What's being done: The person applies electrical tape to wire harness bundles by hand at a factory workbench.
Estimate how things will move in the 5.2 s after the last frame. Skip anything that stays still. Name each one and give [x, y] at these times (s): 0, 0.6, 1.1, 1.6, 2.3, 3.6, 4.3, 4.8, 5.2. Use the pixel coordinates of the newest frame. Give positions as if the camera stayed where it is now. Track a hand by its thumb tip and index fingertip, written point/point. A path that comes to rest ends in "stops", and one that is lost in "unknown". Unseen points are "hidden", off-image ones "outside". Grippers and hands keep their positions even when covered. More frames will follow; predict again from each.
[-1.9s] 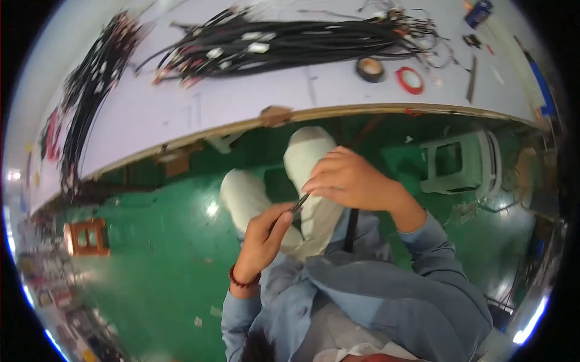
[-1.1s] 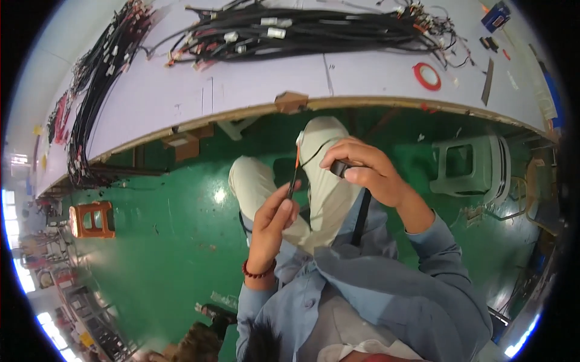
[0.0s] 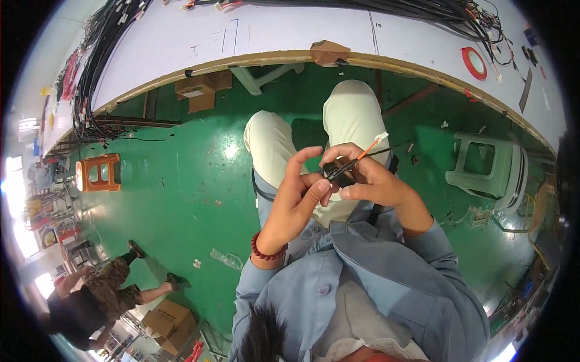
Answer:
black electrical tape roll: [339, 173] [343, 185] [341, 175] [339, 166] [332, 163] [329, 160] [398, 290] [487, 249] [493, 248]
black sleeved wire harness: [333, 176] [332, 174] [328, 172] [332, 179] [325, 174] [322, 175] [388, 273] [361, 238] [349, 245]
left hand: [326, 182]/[319, 150] [326, 182]/[327, 174] [321, 177]/[319, 171] [327, 184]/[322, 181] [320, 177]/[317, 175] [317, 180]/[316, 175] [390, 273]/[393, 267] [360, 239]/[365, 245] [349, 232]/[358, 237]
right hand: [345, 197]/[327, 161] [347, 204]/[334, 168] [374, 183]/[354, 186] [341, 192]/[325, 151] [359, 220]/[350, 207] [341, 183]/[343, 159] [399, 280]/[396, 274] [488, 244]/[490, 242] [494, 245]/[498, 242]

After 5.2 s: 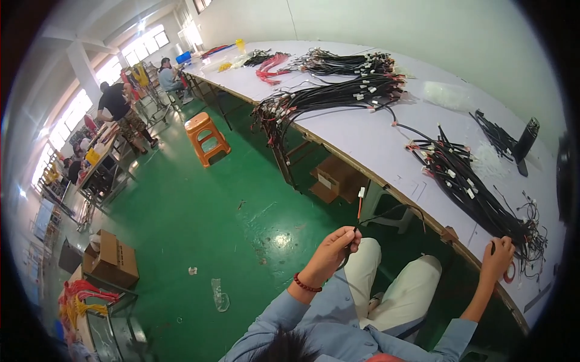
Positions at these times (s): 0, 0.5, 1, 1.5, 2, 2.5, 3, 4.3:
black electrical tape roll: [493, 248] [499, 263] stops
black sleeved wire harness: [350, 244] [353, 238] [308, 246] [359, 115] [384, 137] stops
black sleeved wire harness: hidden hidden hidden hidden hidden hidden [469, 173] [486, 187]
left hand: [350, 232]/[358, 236] [335, 209]/[342, 219] [234, 208]/[241, 206] [256, 116]/[260, 106] [382, 207]/[385, 203] [427, 236]/[430, 236] [426, 235]/[430, 235] [441, 193]/[452, 181]
right hand: [495, 245]/[498, 242] [487, 255]/[498, 242] [375, 295]/[371, 291] [456, 119]/[448, 101] [458, 228]/[458, 224] [501, 233]/[502, 228] [469, 176]/[469, 174] [516, 197]/[517, 190]

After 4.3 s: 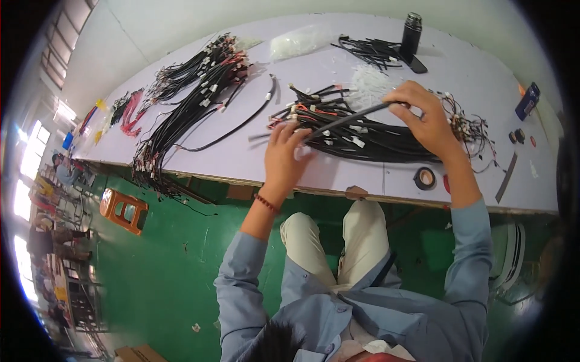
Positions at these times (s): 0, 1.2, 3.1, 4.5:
black sleeved wire harness: [349, 118] [296, 137] [328, 274] [341, 253]
left hand: [306, 151]/[308, 133] [148, 192]/[141, 179] [319, 251]/[325, 245] [339, 260]/[337, 252]
right hand: [395, 110]/[391, 102] [454, 81]/[448, 70] [320, 256]/[307, 246] [350, 248]/[348, 240]

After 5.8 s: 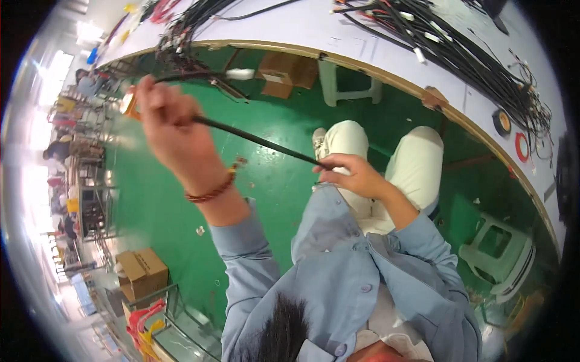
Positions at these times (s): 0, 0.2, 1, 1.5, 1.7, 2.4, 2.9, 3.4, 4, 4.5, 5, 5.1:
black electrical tape roll: [502, 122] [502, 122] [502, 122] [502, 122] [502, 122] [502, 122] [502, 122] [502, 122] [502, 122] [504, 129] [413, 199] [408, 194]
black sleeved wire harness: [263, 142] [236, 145] [237, 154] [225, 102] [185, 127] [401, 172] [404, 188] [403, 193] [404, 180] [403, 180] [405, 185] [407, 187]
left hand: [142, 91]/[153, 83] [90, 152]/[91, 152] [127, 150]/[127, 139] [92, 120]/[91, 105] [42, 144]/[37, 130] [403, 180]/[413, 183] [403, 192]/[408, 197] [397, 194]/[398, 201] [401, 183]/[400, 191] [399, 185]/[405, 179] [402, 186]/[402, 167] [404, 190]/[403, 168]
right hand: [326, 179]/[320, 172] [350, 164]/[343, 160] [371, 162]/[369, 160] [353, 105]/[351, 102] [301, 146]/[294, 136] [412, 177]/[407, 181] [417, 183]/[413, 188] [417, 185]/[411, 189] [503, 138]/[511, 123] [498, 135]/[504, 111] [412, 198]/[405, 193] [411, 192]/[402, 187]

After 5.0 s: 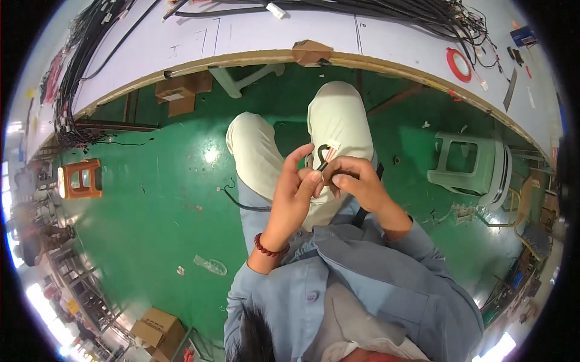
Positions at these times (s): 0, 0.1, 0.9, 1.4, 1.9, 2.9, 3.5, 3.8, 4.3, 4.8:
black electrical tape roll: [339, 177] [332, 173] [335, 170] [341, 175] [342, 155] [338, 178] [314, 161] [322, 172] [340, 199] [403, 39]
black sleeved wire harness: [322, 168] [325, 170] [328, 175] [331, 171] [333, 174] [322, 168] [320, 176] [320, 180] [309, 182] [289, 135]
left hand: [318, 173]/[311, 148] [321, 176]/[313, 150] [325, 181]/[316, 162] [322, 177]/[328, 167] [324, 179]/[324, 175] [309, 171]/[312, 170] [312, 178]/[315, 189] [313, 184]/[315, 195] [294, 173]/[296, 172] [284, 132]/[306, 124]
right hand: [337, 178]/[327, 175] [333, 171]/[323, 169] [345, 184]/[324, 162] [349, 186]/[332, 161] [375, 176]/[353, 156] [335, 188]/[325, 177] [326, 191]/[316, 155] [326, 193]/[307, 164] [329, 198]/[323, 202] [392, 42]/[398, 31]

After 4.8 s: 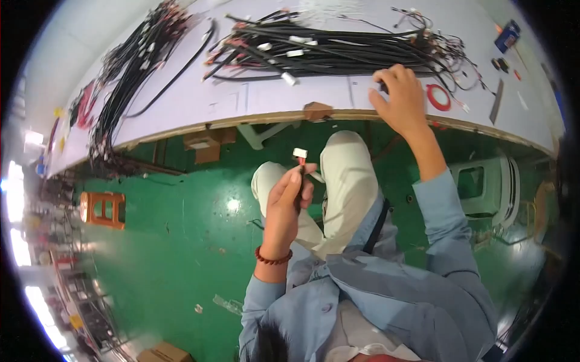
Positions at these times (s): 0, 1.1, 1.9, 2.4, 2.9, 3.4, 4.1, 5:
red electrical tape roll: [439, 97] [439, 97] [439, 97] [439, 97] [439, 97] [431, 97] [354, 190] [342, 201]
black sleeved wire harness: [301, 176] [322, 185] [325, 189] [333, 191] [334, 193] [325, 180] [338, 193] [340, 204]
left hand: [297, 174]/[314, 168] [320, 186]/[331, 195] [322, 189]/[324, 179] [330, 194]/[330, 186] [332, 204]/[332, 190] [322, 189]/[322, 180] [330, 200]/[330, 194] [333, 209]/[332, 203]
right hand: [376, 91]/[380, 81] [329, 173]/[327, 184] [347, 170]/[343, 175] [352, 174]/[335, 172] [353, 171]/[340, 170] [419, 112]/[428, 98] [354, 191]/[337, 185] [354, 214]/[333, 189]

